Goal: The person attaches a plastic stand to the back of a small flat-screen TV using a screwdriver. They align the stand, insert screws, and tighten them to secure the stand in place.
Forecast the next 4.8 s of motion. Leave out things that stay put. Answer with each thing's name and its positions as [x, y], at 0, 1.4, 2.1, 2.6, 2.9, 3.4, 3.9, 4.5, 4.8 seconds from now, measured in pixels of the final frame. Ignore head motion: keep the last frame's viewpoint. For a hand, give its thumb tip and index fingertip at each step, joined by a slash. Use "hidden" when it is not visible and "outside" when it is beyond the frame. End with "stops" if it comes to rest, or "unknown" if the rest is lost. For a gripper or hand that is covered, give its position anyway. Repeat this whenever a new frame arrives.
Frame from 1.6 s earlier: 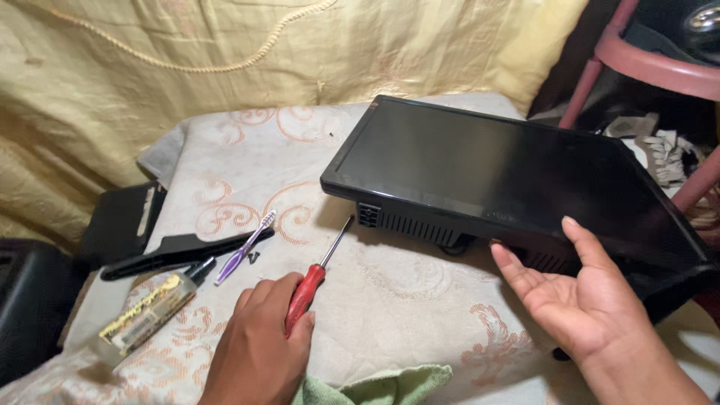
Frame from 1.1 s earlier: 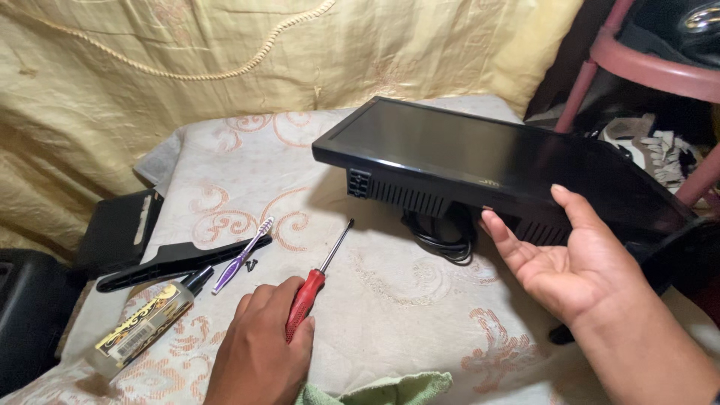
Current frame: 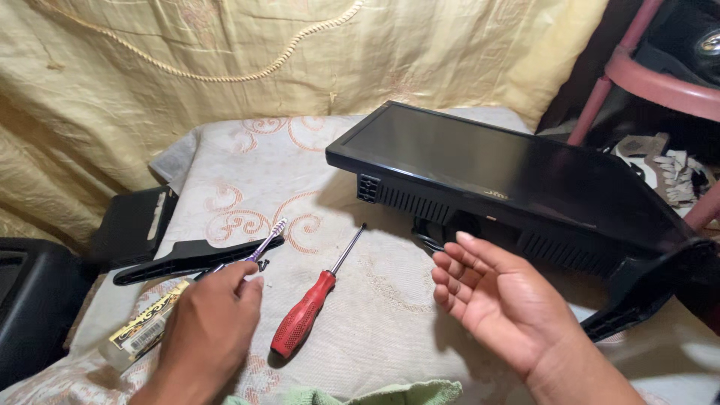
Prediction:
black plastic stand leg: [195, 255] [195, 255] [195, 255] [198, 253] [196, 256] [169, 227] [207, 239] [324, 296] [349, 301]
purple and white toothbrush: [259, 250] [259, 250] [259, 250] [259, 250] [259, 250] [245, 206] [269, 210] stops
small black screw: hidden hidden [354, 298] [366, 287] [370, 286] hidden hidden hidden hidden
left hand: [260, 277]/[249, 271] [284, 272]/[267, 306] [289, 247]/[283, 271] [195, 258]/[174, 245] [190, 267]/[173, 248] [169, 239]/[143, 234] [194, 242]/[182, 253] [303, 304]/[303, 301] [334, 302]/[327, 283]
right hand: [467, 236]/[450, 250] [373, 275]/[372, 284] [353, 308]/[359, 308] [366, 286]/[368, 295] [369, 295]/[369, 292] [376, 279]/[379, 287] [385, 268]/[382, 283] [397, 263]/[392, 277] [403, 262]/[395, 270]

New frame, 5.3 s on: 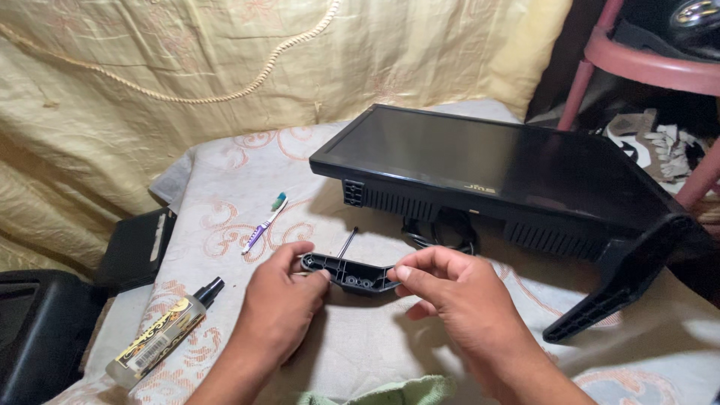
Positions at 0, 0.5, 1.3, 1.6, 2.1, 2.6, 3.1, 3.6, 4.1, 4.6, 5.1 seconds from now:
red-handled screwdriver: [340, 253] [317, 289] [256, 283] [323, 284] [382, 305] [380, 307] [396, 315] [383, 314] [330, 318] [281, 340] [284, 336]
black plastic stand leg: [360, 277] [356, 276] [359, 277] [359, 277] [359, 277] [359, 277] [359, 277] [359, 277] [359, 277] [345, 284] [348, 281]
small black screw: hidden hidden hidden [451, 232] [460, 223] [458, 222] [455, 222] [445, 201] [382, 197] [320, 217] [325, 212]
left hand: [327, 272]/[316, 245] [311, 333]/[287, 308] [244, 309]/[232, 322] [303, 334]/[302, 306] [363, 359]/[365, 322] [363, 363]/[363, 325] [378, 353]/[389, 342] [368, 355]/[378, 324] [312, 367]/[321, 335] [261, 393]/[269, 366] [265, 388]/[271, 363]
right hand: [400, 267]/[393, 275] [414, 256]/[405, 267] [437, 244]/[424, 254] [463, 219]/[449, 228] [476, 214]/[460, 218] [473, 213]/[458, 218] [467, 214]/[449, 221] [462, 200]/[434, 213] [380, 246]/[376, 247] [370, 279]/[379, 238] [386, 284]/[407, 302]

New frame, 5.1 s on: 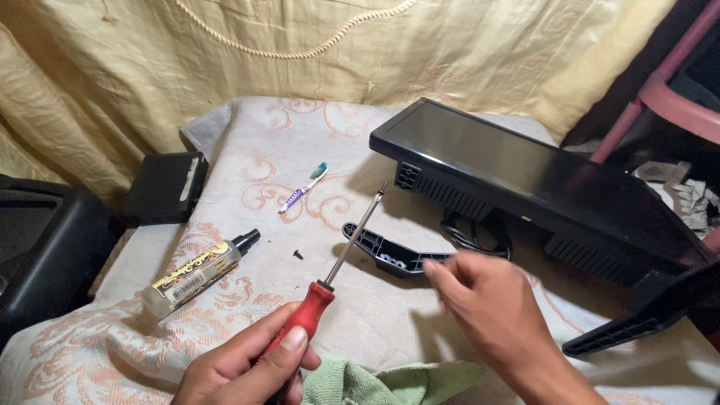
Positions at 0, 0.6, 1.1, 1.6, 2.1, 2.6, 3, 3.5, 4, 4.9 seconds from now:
red-handled screwdriver: [319, 295] [318, 309] [344, 324] [351, 319] [356, 315] [352, 276] [360, 252] [358, 244] [362, 238] [381, 225]
black plastic stand leg: [393, 258] [404, 262] [422, 257] [416, 256] [414, 250] [398, 222] [406, 197] [405, 193] [411, 196] [410, 197]
small black screw: [382, 188] [382, 201] [413, 237] hidden hidden hidden hidden hidden hidden hidden
left hand: [299, 338]/[299, 317] [295, 352]/[298, 328] [322, 368]/[322, 345] [335, 355]/[337, 337] [346, 344]/[350, 336] [349, 309]/[342, 291] [345, 269]/[361, 265] [353, 255]/[360, 253] [356, 252]/[363, 249] [388, 239]/[376, 270]
right hand: [432, 268]/[444, 289] [397, 279]/[404, 247] [412, 261]/[408, 251] [407, 263]/[409, 247] [401, 263]/[408, 239] [404, 239]/[407, 193] [407, 215]/[421, 179] [407, 215]/[421, 177] [412, 213]/[429, 182] [416, 208]/[409, 207]

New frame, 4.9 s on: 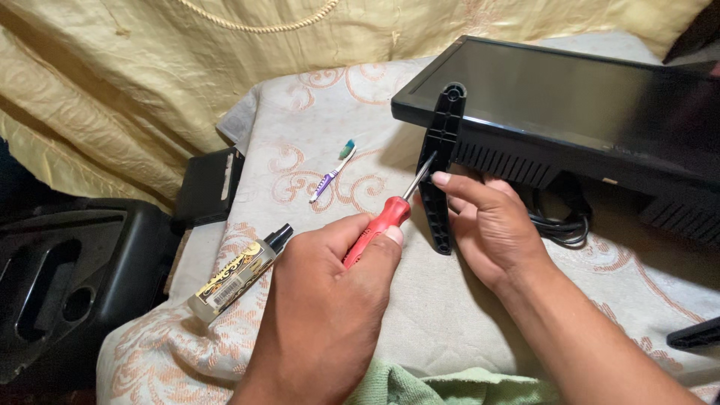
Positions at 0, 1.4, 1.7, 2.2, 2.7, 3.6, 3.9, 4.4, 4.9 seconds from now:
red-handled screwdriver: [396, 209] [386, 197] [379, 195] [386, 196] [421, 265] [388, 211] [391, 202] [396, 202] [378, 182]
black plastic stand leg: [434, 164] [436, 153] [434, 155] [436, 154] [438, 150] [435, 148] [435, 151] [434, 153] [429, 156]
left hand: [398, 232]/[392, 269] [352, 223]/[356, 209] [344, 217]/[358, 224] [390, 240]/[365, 216] [378, 220]/[367, 218] [369, 258]/[380, 238] [373, 247]/[386, 240] [386, 241]/[391, 272] [378, 209]/[351, 200]
right hand: [442, 177]/[435, 175] [443, 167]/[438, 165] [441, 167]/[439, 165] [445, 165]/[445, 163] [448, 164]/[448, 160] [447, 152]/[443, 155] [446, 154]/[444, 157] [446, 157]/[443, 159] [437, 157]/[433, 162]

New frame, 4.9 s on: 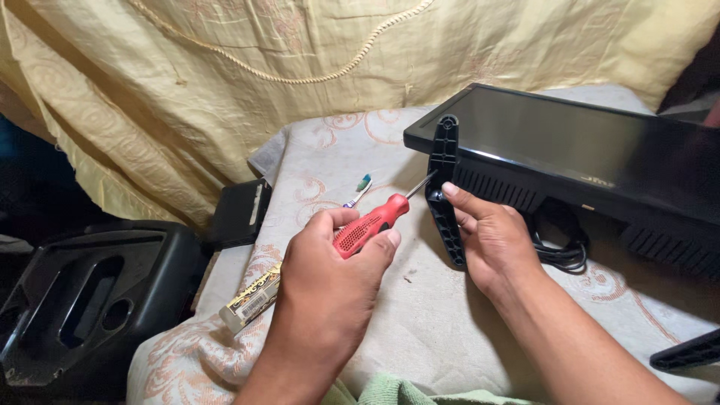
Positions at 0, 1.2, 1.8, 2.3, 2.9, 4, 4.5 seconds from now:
red-handled screwdriver: [396, 206] [384, 197] [381, 192] [378, 191] [382, 193] [391, 201] [387, 199]
left hand: [395, 227]/[373, 220] [352, 204]/[369, 208] [361, 219]/[359, 188] [360, 219]/[346, 187] [348, 229]/[311, 196] [369, 250]/[363, 207] [328, 221]/[343, 211]
right hand: [448, 188]/[444, 193] [434, 212]/[448, 204] [432, 212]/[434, 204] [434, 212]/[435, 207] [436, 200]/[431, 210] [435, 197]/[446, 200] [433, 198]/[440, 201]

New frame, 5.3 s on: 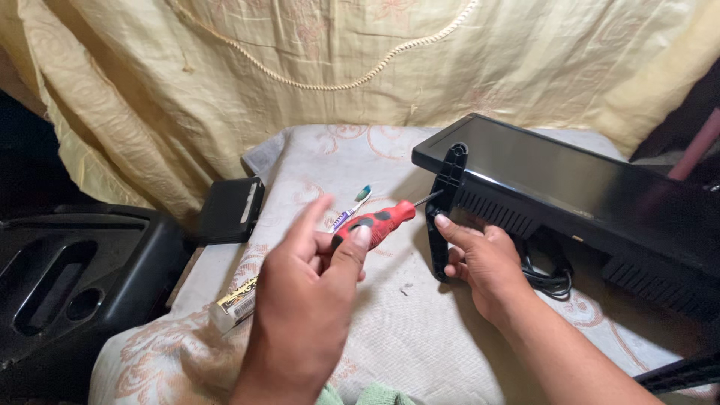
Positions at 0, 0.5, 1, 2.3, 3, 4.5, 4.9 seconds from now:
black flat-screen TV: [579, 197] [579, 197] [579, 197] [579, 197] [579, 197] [614, 197] [622, 200]
red-handled screwdriver: [403, 210] [404, 211] [407, 207] [404, 209] [404, 217] [432, 229] [438, 226]
black plastic stand leg: [441, 206] [443, 204] [442, 204] [446, 206] [446, 206] [467, 213] [467, 213]
left hand: [366, 233]/[337, 198] [365, 233]/[373, 216] [366, 244]/[358, 213] [348, 226]/[339, 204] [382, 248]/[380, 227] [438, 240]/[430, 270] [437, 231]/[433, 267]
right hand: [440, 218]/[444, 223] [440, 217]/[451, 224] [440, 218]/[447, 222] [443, 221]/[449, 224] [440, 224]/[446, 226] [525, 193]/[504, 196] [527, 194]/[506, 198]

